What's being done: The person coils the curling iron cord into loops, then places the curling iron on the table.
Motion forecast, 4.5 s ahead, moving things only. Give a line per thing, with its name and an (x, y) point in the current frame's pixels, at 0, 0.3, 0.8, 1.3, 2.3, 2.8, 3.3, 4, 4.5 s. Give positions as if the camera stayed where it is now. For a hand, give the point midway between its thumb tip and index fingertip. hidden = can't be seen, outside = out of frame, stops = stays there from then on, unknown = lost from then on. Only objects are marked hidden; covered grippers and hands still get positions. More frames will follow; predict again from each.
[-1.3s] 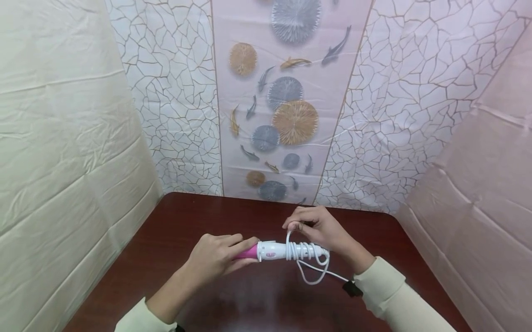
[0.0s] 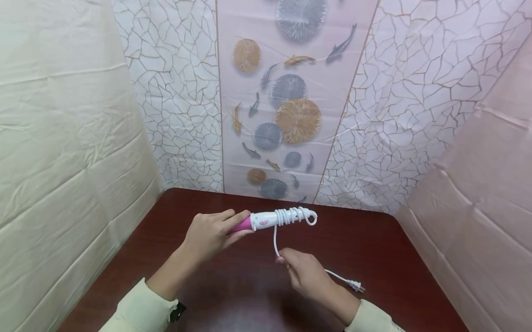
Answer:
pink and white curling iron with cord: (266, 219) (265, 222) (266, 228) (270, 236) (272, 247) (276, 240) (274, 228) stops
left hand: (255, 223) (254, 225) (255, 231) (260, 237) (262, 246) (265, 236) (264, 227) (262, 228) (264, 232)
right hand: (283, 258) (286, 259) (292, 240) (292, 221) (289, 231) (290, 242) (284, 251) (288, 263) (291, 247)

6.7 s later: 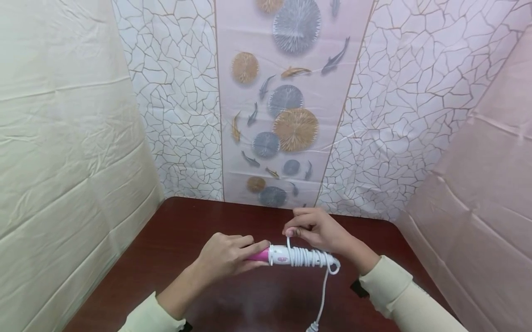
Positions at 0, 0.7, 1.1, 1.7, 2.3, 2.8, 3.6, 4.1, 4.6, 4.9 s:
pink and white curling iron with cord: (283, 255) (282, 248) (279, 241) (276, 234) (273, 235) (276, 239) (279, 250) (283, 257) (286, 262) (287, 258)
left hand: (272, 254) (271, 245) (267, 240) (265, 234) (261, 236) (264, 241) (269, 250) (272, 256) stops
right hand: (291, 234) (289, 235) (294, 249) (282, 253) (285, 253) (288, 247) (286, 235) (291, 232) (295, 235) (294, 236)

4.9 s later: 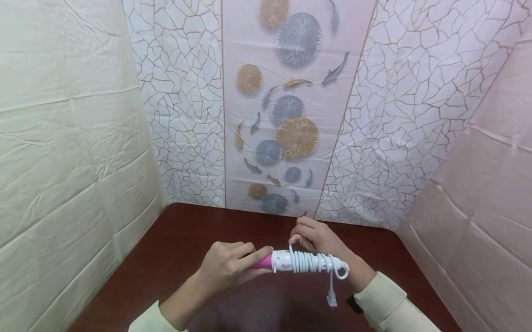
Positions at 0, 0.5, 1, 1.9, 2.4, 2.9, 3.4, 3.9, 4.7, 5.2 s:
pink and white curling iron with cord: (288, 261) (286, 253) (281, 245) (275, 240) (274, 241) (274, 249) (279, 253) (281, 261) (281, 267) (282, 263)
left hand: (277, 259) (275, 252) (271, 246) (264, 243) (263, 243) (263, 251) (268, 255) (270, 261) stops
right hand: (296, 240) (291, 244) (300, 251) (284, 261) (285, 270) (287, 264) (289, 241) (289, 239) (291, 250) (289, 251)

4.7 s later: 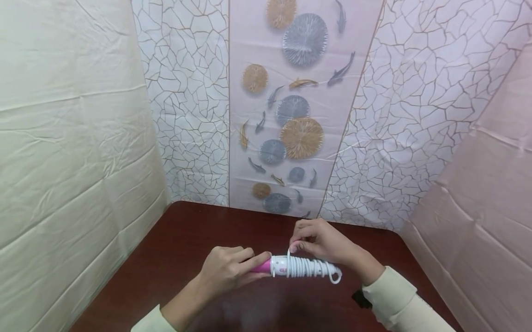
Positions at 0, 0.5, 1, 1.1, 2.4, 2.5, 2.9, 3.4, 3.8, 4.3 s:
pink and white curling iron with cord: (286, 266) (287, 262) (284, 251) (283, 251) (271, 243) (271, 245) (268, 255) (273, 265) (279, 269) (281, 272)
left hand: (275, 263) (276, 260) (273, 250) (272, 249) (263, 247) (262, 249) (260, 257) (266, 265) (270, 267) (273, 268)
right hand: (295, 249) (293, 250) (294, 247) (292, 249) (277, 261) (276, 261) (272, 263) (275, 260) (281, 260) (284, 263)

